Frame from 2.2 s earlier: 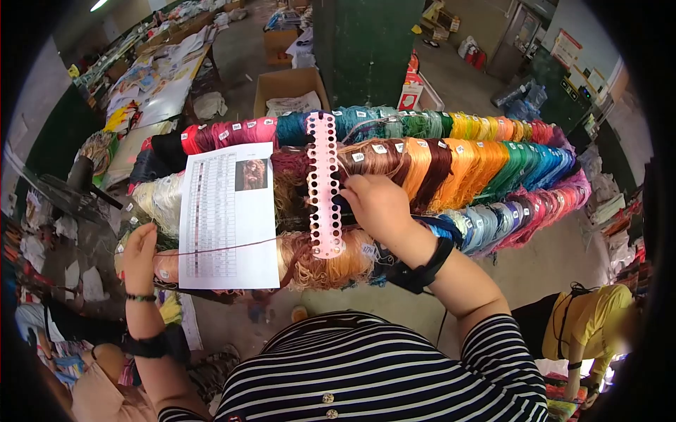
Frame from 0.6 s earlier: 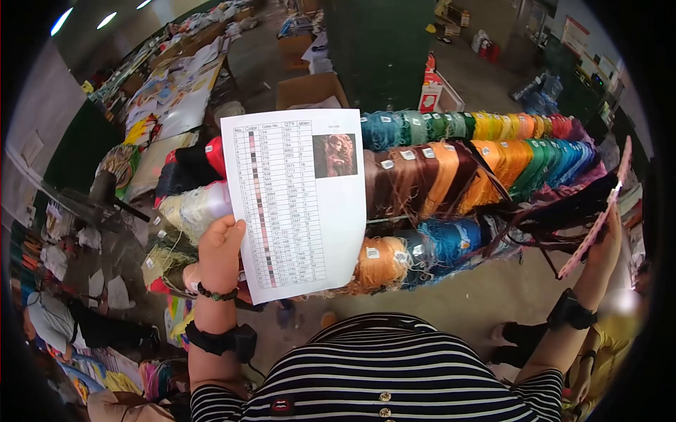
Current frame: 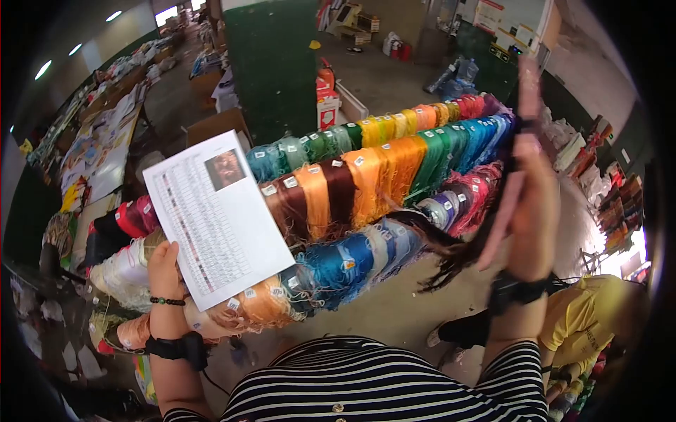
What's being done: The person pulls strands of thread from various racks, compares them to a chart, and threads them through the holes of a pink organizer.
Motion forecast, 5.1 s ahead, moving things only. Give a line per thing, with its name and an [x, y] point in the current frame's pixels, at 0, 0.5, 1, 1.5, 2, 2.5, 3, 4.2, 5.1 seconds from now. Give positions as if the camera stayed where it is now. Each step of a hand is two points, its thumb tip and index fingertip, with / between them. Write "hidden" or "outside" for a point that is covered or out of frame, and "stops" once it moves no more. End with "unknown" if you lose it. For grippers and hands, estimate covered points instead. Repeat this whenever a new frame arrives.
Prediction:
white printed color chart sheet: [217, 219] [212, 225] [207, 222] [202, 218] stops
pink thread organizer with holes: [518, 167] [262, 238] stops
left hand: [173, 243]/[181, 242] [170, 238]/[174, 233] [176, 245]/[170, 234] [275, 206]/[272, 193] [259, 210]/[255, 204] [252, 205]/[252, 200] [258, 197]/[256, 198] [269, 216]/[269, 205] [272, 219]/[269, 204]
right hand: [533, 147]/[521, 141] [261, 226]/[267, 223] [327, 203]/[328, 201] [294, 202]/[283, 187] [277, 199]/[280, 196] [282, 193]/[273, 183] [283, 193]/[276, 182] [273, 207]/[270, 211] [276, 200]/[275, 206]

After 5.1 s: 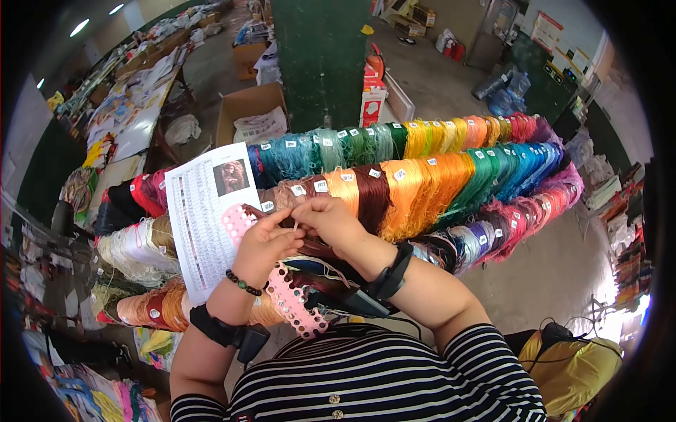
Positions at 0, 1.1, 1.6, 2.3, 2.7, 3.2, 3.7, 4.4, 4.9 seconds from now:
pinkish-brown thread strands: [295, 222] hidden [361, 219] [362, 225] [363, 228] [361, 227] [301, 227] [526, 199] [368, 295]
left hand: [289, 233]/[289, 212] [281, 211]/[277, 205] [265, 205]/[267, 204] [280, 227]/[284, 226] [278, 224]/[283, 227] [281, 225]/[286, 228] [269, 222]/[269, 219] [294, 210]/[291, 182] [312, 214]/[319, 186]
right hand: [296, 210]/[295, 217] [592, 179]/[582, 166] [311, 201]/[307, 207] [284, 217]/[280, 219] [284, 218]/[282, 219] [284, 218]/[283, 221] [299, 203]/[297, 210] [637, 216]/[635, 214] [413, 296]/[399, 291]

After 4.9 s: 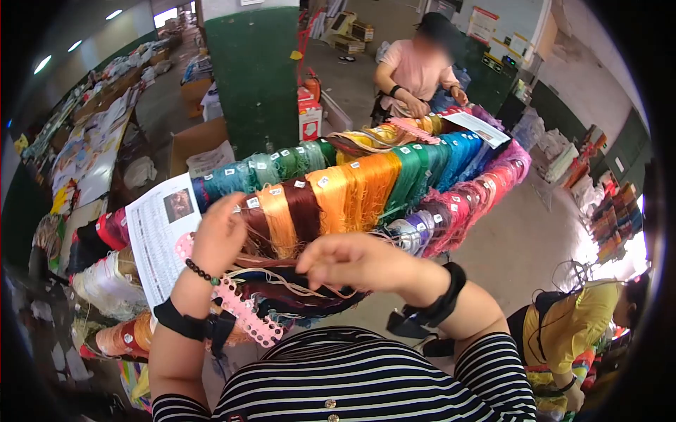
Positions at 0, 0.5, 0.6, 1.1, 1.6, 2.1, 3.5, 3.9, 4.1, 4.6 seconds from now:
pink thread organizer with holes: [224, 293] [224, 293] [224, 293] [224, 293] [224, 293] [227, 289] [244, 277] [242, 282] stops
pinkish-brown thread strands: [290, 282] [349, 81] [395, 8] [431, 63] [246, 267] [250, 275] [249, 259] [189, 236] [190, 237] [192, 229]
left hand: [240, 223]/[243, 198] [299, 266]/[307, 269] [297, 261]/[306, 268] [280, 262]/[279, 242] [219, 272]/[241, 277] [187, 282]/[195, 280] [177, 231]/[175, 221] [165, 240]/[159, 230] [165, 239]/[160, 231] [160, 228]/[159, 215]
right hand: [318, 270]/[308, 269] [382, 89]/[365, 101] outside/[439, 7] unknown

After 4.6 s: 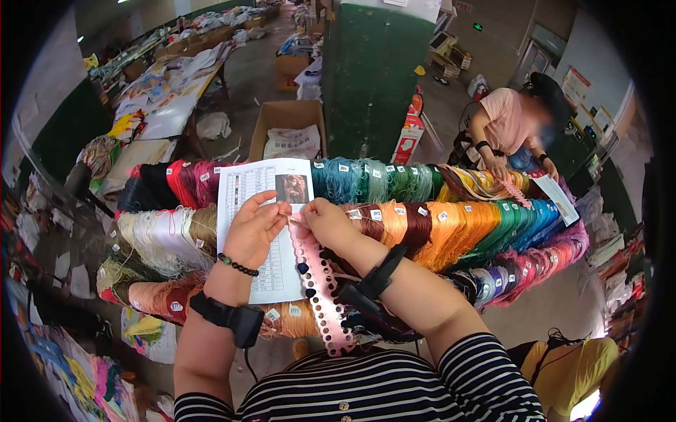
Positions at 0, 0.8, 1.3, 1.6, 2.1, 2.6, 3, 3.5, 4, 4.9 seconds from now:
white printed color chart sheet: [265, 230] [265, 230] [265, 230] [265, 230] [269, 235] [267, 234] [268, 236] [268, 232] [265, 230] [151, 341]
pink thread organizer with holes: [319, 283] [347, 279] [382, 265] [380, 273] [390, 272] [394, 271] [394, 270] [398, 274] [410, 268] [334, 230]
pinkish-brown thread strands: [293, 215] [270, 228] [259, 196] [264, 216] [258, 217] [260, 219] [260, 219] [259, 219] [266, 223] [198, 253]
left hand: [276, 211]/[275, 194] [223, 221]/[230, 213] [141, 196]/[148, 189] [183, 239]/[180, 234] [223, 266]/[227, 258] [225, 268]/[229, 262] [224, 268]/[229, 262] [230, 269]/[234, 264] [226, 271]/[228, 265] [129, 367]/[133, 362]
right hand: [303, 214]/[304, 218] [341, 235]/[338, 232] [392, 217]/[393, 221] [399, 230]/[407, 222] [395, 278]/[397, 279] [394, 277]/[397, 278] [394, 276]/[395, 276] [405, 278]/[403, 280] [420, 274]/[414, 269] [310, 267]/[302, 245]

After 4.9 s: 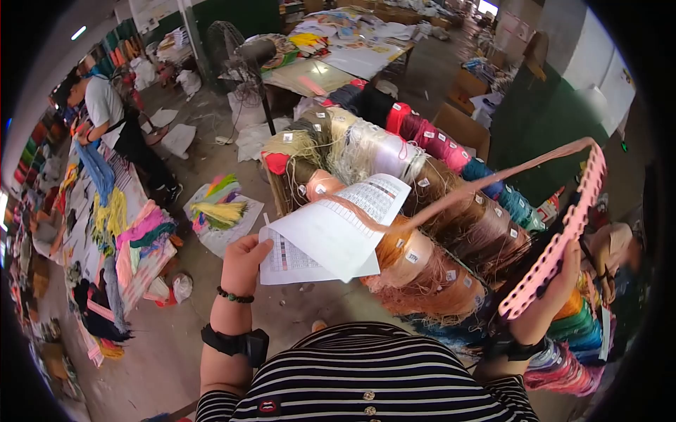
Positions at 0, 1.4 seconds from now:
white printed color chart sheet: [333, 232] [445, 186]
pink thread organizer with holes: [565, 237] [520, 243]
pinkish-brown thread strands: [459, 192] [510, 190]
left hand: [269, 241]/[275, 238] [389, 198]/[392, 198]
right hand: [575, 245]/[571, 234] [526, 250]/[523, 244]

